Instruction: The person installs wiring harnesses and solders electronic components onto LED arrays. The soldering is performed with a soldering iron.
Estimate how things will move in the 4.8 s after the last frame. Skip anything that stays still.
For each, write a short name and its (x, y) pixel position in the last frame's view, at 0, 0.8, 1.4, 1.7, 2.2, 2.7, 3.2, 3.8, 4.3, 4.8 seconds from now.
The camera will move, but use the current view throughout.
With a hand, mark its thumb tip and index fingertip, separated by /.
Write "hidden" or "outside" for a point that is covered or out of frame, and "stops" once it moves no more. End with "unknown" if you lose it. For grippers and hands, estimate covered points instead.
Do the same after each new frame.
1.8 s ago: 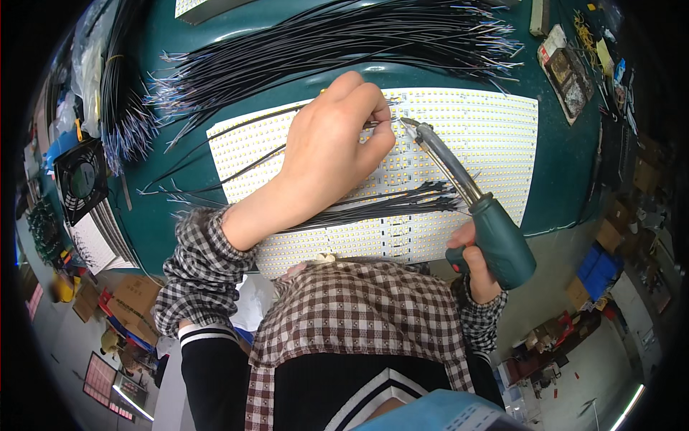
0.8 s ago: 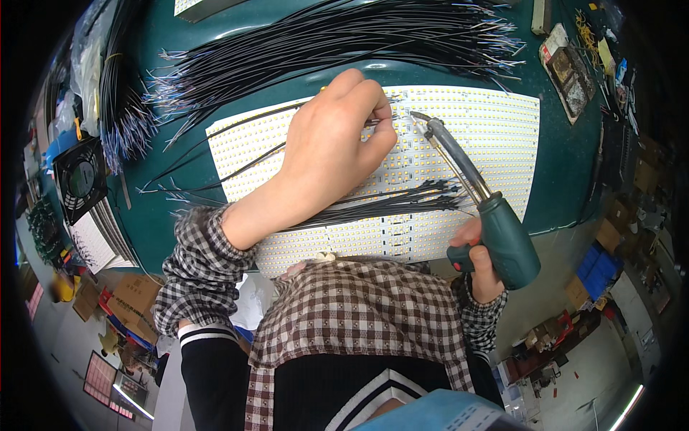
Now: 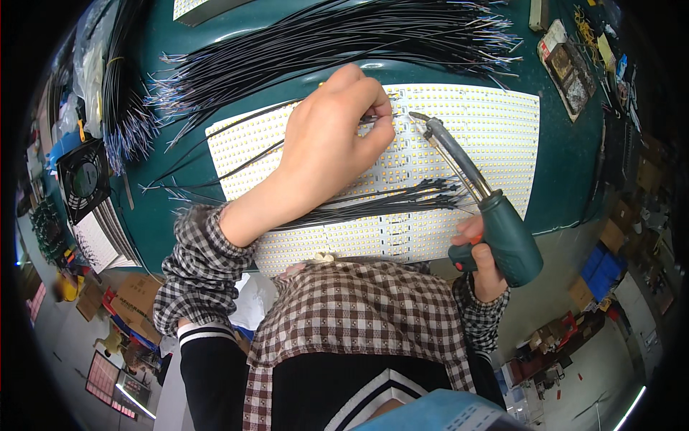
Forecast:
green soldering gun: (494, 206) (486, 204) (492, 206) (503, 206) (527, 211) (525, 212) (522, 212) (509, 217) (491, 222) (485, 219)
black lead wire: hidden hidden hidden hidden (293, 195) (260, 174) (260, 167) (262, 162) stops
left hand: (382, 118)/(378, 114) (382, 121)/(376, 114) (378, 116)/(374, 112) (379, 122)/(375, 111) (378, 177)/(372, 170) (377, 136)/(372, 126) (367, 131)/(362, 125) (377, 135)/(371, 129) (382, 139)/(377, 133) (381, 139)/(376, 133)
right hand: (476, 247)/(469, 224) (452, 245)/(481, 196) (472, 243)/(462, 230) (481, 247)/(471, 231) (508, 253)/(502, 215) (507, 256)/(497, 224) (503, 257)/(492, 225) (495, 261)/(486, 222) (473, 259)/(467, 244) (469, 258)/(462, 244)

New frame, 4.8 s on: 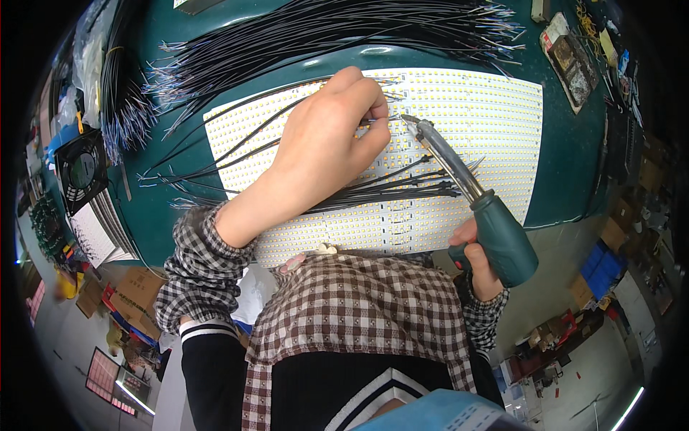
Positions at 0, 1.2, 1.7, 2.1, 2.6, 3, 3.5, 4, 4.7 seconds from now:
green soldering gun: (487, 206) (518, 186) (521, 186) (525, 197) (514, 206) (502, 209) (510, 198) (509, 187) (505, 200)
black lead wire: (262, 149) (236, 161) (237, 158) (243, 158) (248, 149) (255, 150) (239, 156) (238, 155) (245, 154)
left hand: (379, 123)/(373, 116) (388, 114)/(382, 108) (390, 109)/(383, 101) (395, 113)/(389, 106) (380, 114)/(371, 105) (381, 118)/(373, 112) (389, 120)/(378, 111) (391, 114)/(383, 106) (381, 118)/(373, 109)
right hand: (470, 245)/(463, 232) (508, 220)/(495, 200) (513, 221)/(502, 194) (516, 231)/(509, 202) (495, 245)/(492, 204) (485, 248)/(474, 216) (494, 229)/(481, 217) (500, 223)/(487, 204) (487, 237)/(480, 211)

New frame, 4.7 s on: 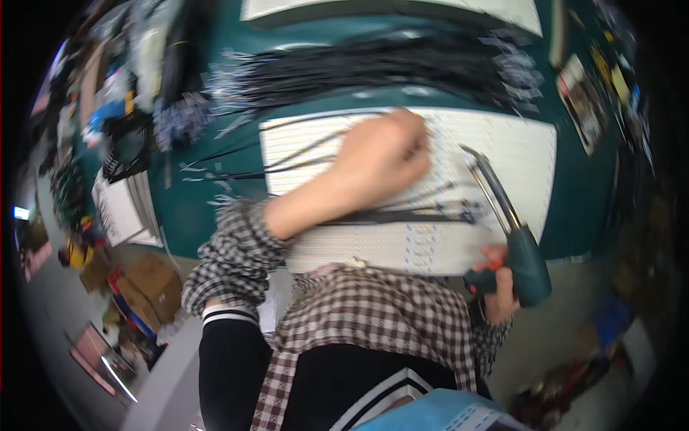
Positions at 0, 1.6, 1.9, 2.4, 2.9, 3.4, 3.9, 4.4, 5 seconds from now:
green soldering gun: (520, 237) (498, 242) (498, 241) (505, 242) (524, 245) (528, 249) (529, 250) (516, 253) (546, 241)
black lead wire: hidden hidden hidden hidden (341, 204) (321, 200) (317, 205) (318, 193) (298, 202)
right hand: (501, 270)/(497, 247) (461, 276)/(489, 238) (460, 276)/(492, 237) (471, 276)/(481, 253) (502, 278)/(494, 263) (512, 284)/(501, 264) (511, 286)/(502, 261) (497, 289)/(491, 260) (540, 275)/(528, 249)

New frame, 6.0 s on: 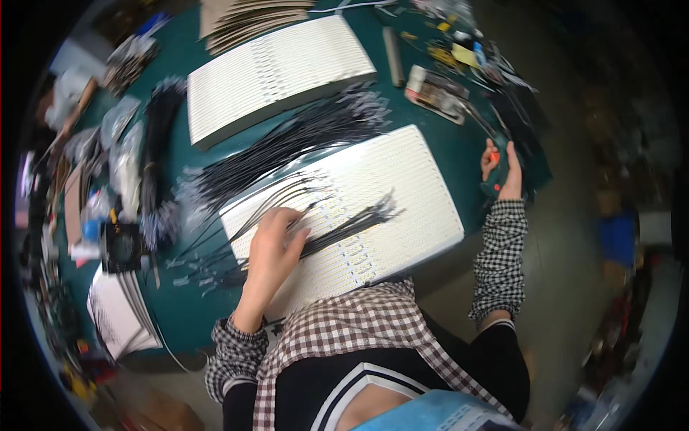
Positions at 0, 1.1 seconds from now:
left hand: (307, 230)/(300, 216) (238, 226)/(229, 216)
right hand: (513, 146)/(491, 143) (171, 170)/(170, 155)

